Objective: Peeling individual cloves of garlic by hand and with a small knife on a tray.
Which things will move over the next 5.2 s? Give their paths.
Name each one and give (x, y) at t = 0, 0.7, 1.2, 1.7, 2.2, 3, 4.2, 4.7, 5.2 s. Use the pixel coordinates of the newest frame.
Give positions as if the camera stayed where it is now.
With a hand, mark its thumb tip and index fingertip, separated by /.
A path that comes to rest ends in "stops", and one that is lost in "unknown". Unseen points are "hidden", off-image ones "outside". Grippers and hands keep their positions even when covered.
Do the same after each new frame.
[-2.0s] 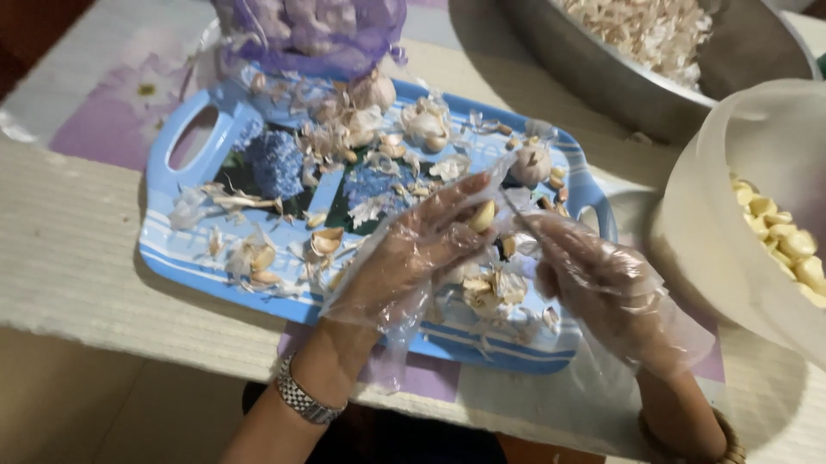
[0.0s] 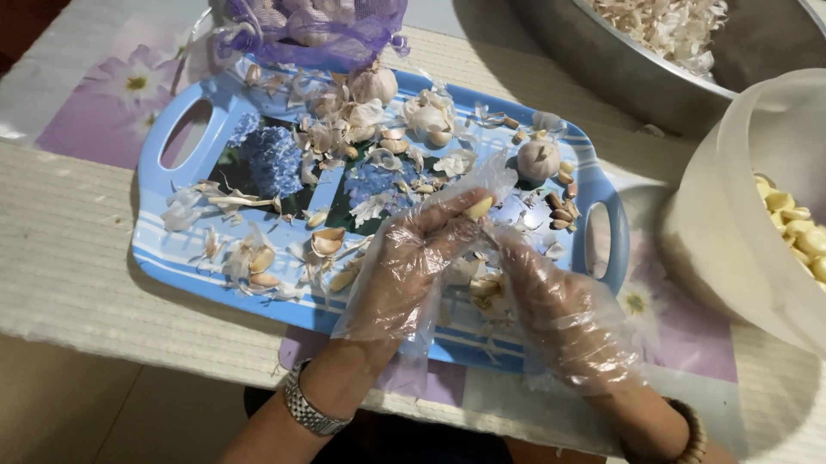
small paring knife: (498, 242) (507, 238) (491, 181) (480, 191) (471, 216) (477, 210) (489, 202) (475, 212) (495, 204)
pale yellow garlic clove: (479, 208) (482, 204) (461, 161) (459, 184) (447, 200) (453, 206) stops
left hand: (419, 211)/(480, 199) (396, 219)/(473, 196) (438, 179)/(446, 156) (454, 197)/(455, 168) (461, 209)/(457, 185) (480, 219)/(457, 193) (482, 223)/(464, 182) (463, 258)/(413, 188) (467, 221)/(453, 189)
right hand: (547, 282)/(505, 235) (553, 251)/(530, 243) (516, 210)/(509, 194) (534, 213)/(531, 204) (529, 237)/(517, 219) (498, 235)/(482, 196) (510, 238)/(481, 201) (489, 246)/(473, 200) (508, 236)/(485, 198)

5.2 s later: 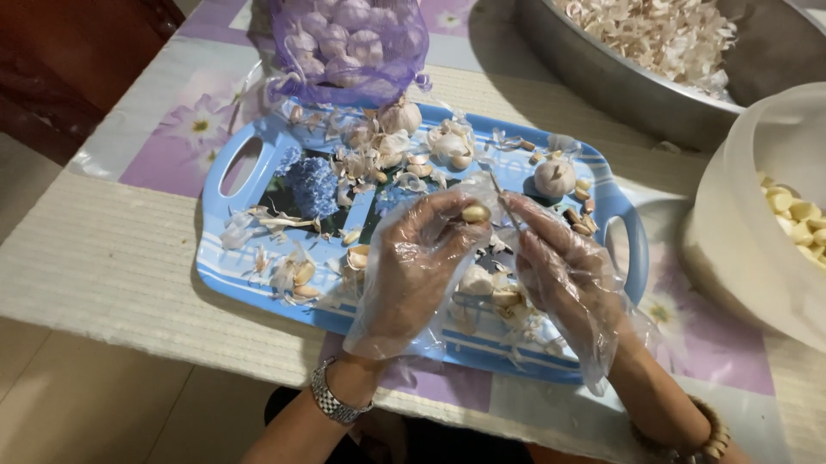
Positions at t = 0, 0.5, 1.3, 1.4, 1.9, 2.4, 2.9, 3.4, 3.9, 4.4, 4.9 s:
small paring knife: (510, 213) (501, 229) (515, 207) (514, 208) (496, 226) (496, 226) (506, 211) (518, 205) (510, 216) (503, 235) (527, 202)
pale yellow garlic clove: (475, 214) (481, 212) (476, 197) (477, 198) (479, 203) (481, 209) (487, 212) (488, 206) (482, 204) (483, 206) (491, 218)
left hand: (483, 226)/(469, 199) (477, 231)/(453, 187) (477, 213)/(473, 185) (476, 214)/(475, 185) (470, 217)/(473, 195) (470, 216)/(478, 203) (492, 220)/(485, 198) (490, 220)/(484, 196) (476, 221)/(480, 194) (476, 227)/(477, 193) (485, 244)/(484, 200)
right hand: (522, 241)/(501, 207) (515, 252)/(496, 217) (537, 229)/(511, 194) (536, 230)/(512, 194) (503, 247)/(487, 202) (516, 251)/(497, 211) (523, 237)/(494, 203) (542, 228)/(516, 192) (531, 239)/(506, 194) (519, 257)/(500, 208) (546, 243)/(534, 198)

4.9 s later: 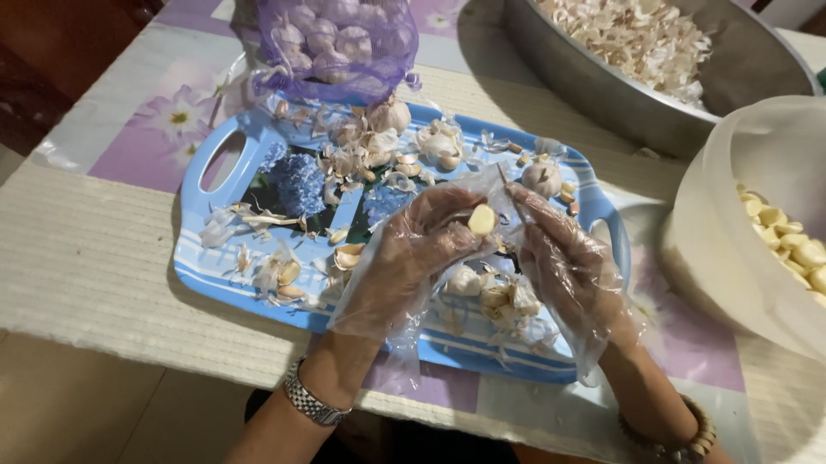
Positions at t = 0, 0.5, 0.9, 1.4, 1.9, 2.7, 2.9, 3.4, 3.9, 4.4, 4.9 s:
small paring knife: (515, 205) (519, 209) (533, 207) (551, 204) (572, 201) (608, 219) (591, 206) (548, 197) (533, 215) (536, 198) (525, 213)
pale yellow garlic clove: (481, 220) (483, 217) (690, 168) hidden hidden hidden hidden hidden hidden hidden hidden
garlic clove with tan skin: (347, 256) (347, 256) (347, 256) (347, 256) (347, 256) hidden hidden hidden hidden hidden (506, 213)
left hand: (475, 246)/(474, 202) (483, 238)/(473, 186) (685, 184)/(719, 133) (642, 151)/(707, 123) (542, 205)/(504, 130) (406, 180)/(431, 204) (403, 223)/(420, 215) (367, 262)/(358, 243) (433, 205)/(420, 207) (530, 228)/(515, 221) (503, 232)/(497, 219)
right hand: (533, 246)/(522, 201) (535, 223)/(514, 190) (528, 225)/(530, 234) (611, 188)/(602, 232) (555, 212)/(538, 205) (602, 206)/(560, 204) (611, 187)/(556, 175) (554, 198)/(529, 187) (532, 207)/(517, 196) (515, 223)/(516, 217) (489, 225)/(487, 221)

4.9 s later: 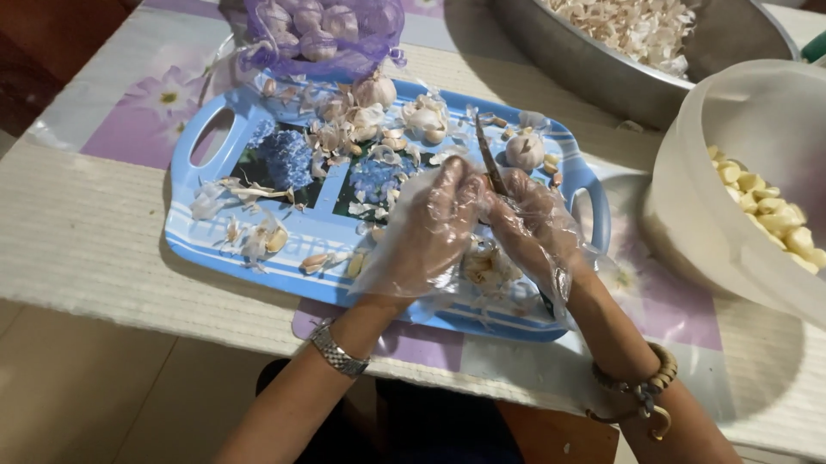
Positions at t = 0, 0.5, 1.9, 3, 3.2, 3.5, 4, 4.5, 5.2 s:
small paring knife: (498, 184) (488, 188) (504, 183) (480, 183) (475, 183) (489, 187) (469, 195) (461, 189) (472, 189)
garlic clove with tan skin: (483, 187) (477, 191) (477, 192) (460, 176) (466, 184) (475, 196) (459, 173) (455, 179) (452, 179)
left hand: (475, 201)/(468, 188) (479, 208)/(471, 190) (477, 190)/(486, 177) (435, 172)/(448, 166) (449, 192)/(463, 183) (457, 195)/(468, 180) (444, 182)/(449, 161) (445, 194)/(445, 168) (441, 182)/(441, 174)
right hand: (463, 197)/(463, 193) (476, 218)/(480, 205) (502, 179)/(484, 167) (527, 181)/(531, 122) (481, 197)/(471, 150) (503, 182)/(491, 150) (477, 203)/(466, 150) (466, 210)/(449, 165) (483, 218)/(470, 184)

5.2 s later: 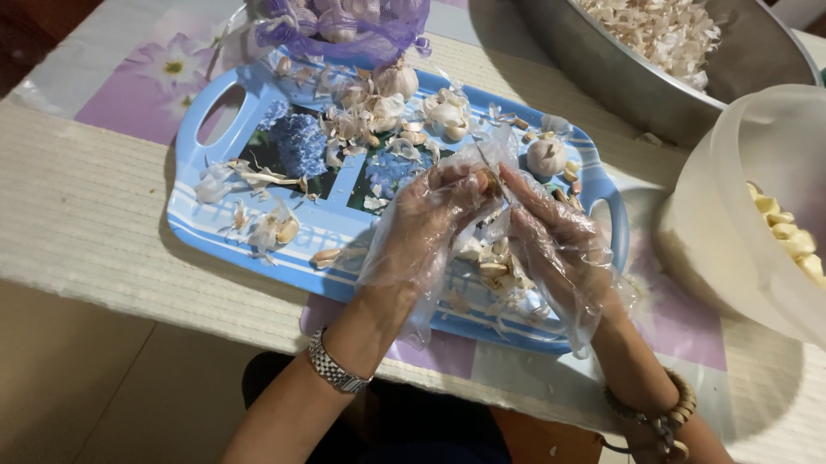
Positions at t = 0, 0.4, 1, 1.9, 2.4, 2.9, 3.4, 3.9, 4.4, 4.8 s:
small paring knife: (505, 192) (502, 198) (502, 189) (519, 189) (553, 171) (513, 194) (493, 208) (504, 194) (495, 198) (497, 192)
garlic clove with tan skin: (484, 180) (484, 185) (486, 180) (504, 205) (500, 214) (472, 181) (471, 181) (468, 175) (480, 183) (482, 186)
left hand: (477, 184)/(474, 174) (476, 187)/(470, 181) (487, 181)/(477, 184) (492, 207)/(505, 192) (494, 229)/(506, 205) (456, 194)/(473, 164) (455, 195)/(469, 164) (455, 180)/(465, 153) (462, 197)/(480, 172) (468, 195)/(485, 168)
right hand: (514, 223)/(502, 187) (509, 228)/(497, 188) (502, 207)/(496, 174) (535, 213)/(530, 165) (561, 204)/(557, 168) (543, 218)/(516, 170) (508, 221)/(499, 172) (522, 221)/(507, 175) (510, 224)/(490, 181) (509, 218)/(495, 182)

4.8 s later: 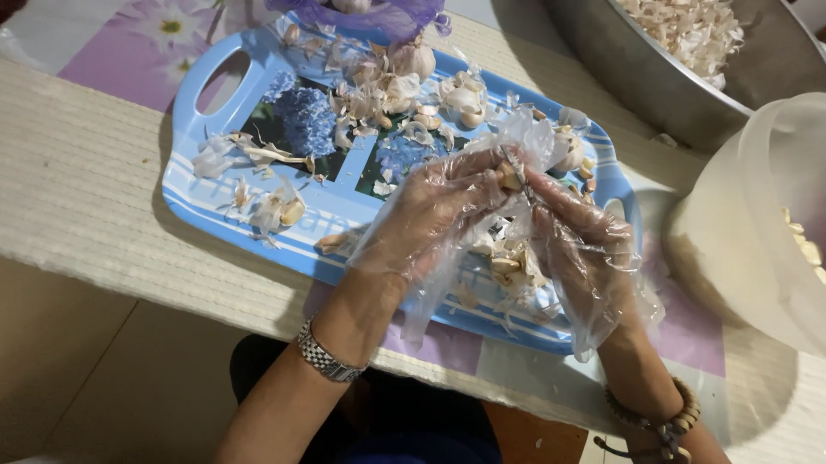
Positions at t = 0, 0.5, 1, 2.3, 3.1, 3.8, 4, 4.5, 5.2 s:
small paring knife: (524, 186) (551, 174) (557, 169) (523, 194) (537, 186) (530, 193) (536, 195) (551, 190) (556, 177)
garlic clove with tan skin: (508, 178) (512, 195) (506, 178) (502, 182) (503, 196) (513, 199) (517, 203) (531, 207) (492, 178)
left hand: (494, 187)/(511, 159) (502, 202)/(514, 173) (490, 184)/(509, 158) (487, 178)/(503, 158) (502, 198)/(513, 179) (504, 206)/(509, 185) (510, 207)/(508, 189) (524, 215)/(529, 177) (485, 183)/(498, 153)
right hand: (534, 213)/(523, 174) (557, 202)/(544, 164) (583, 206)/(558, 162) (537, 214)/(516, 176) (569, 204)/(553, 158) (549, 220)/(525, 185) (553, 223)/(528, 186) (571, 217)/(543, 182) (565, 201)/(553, 165)

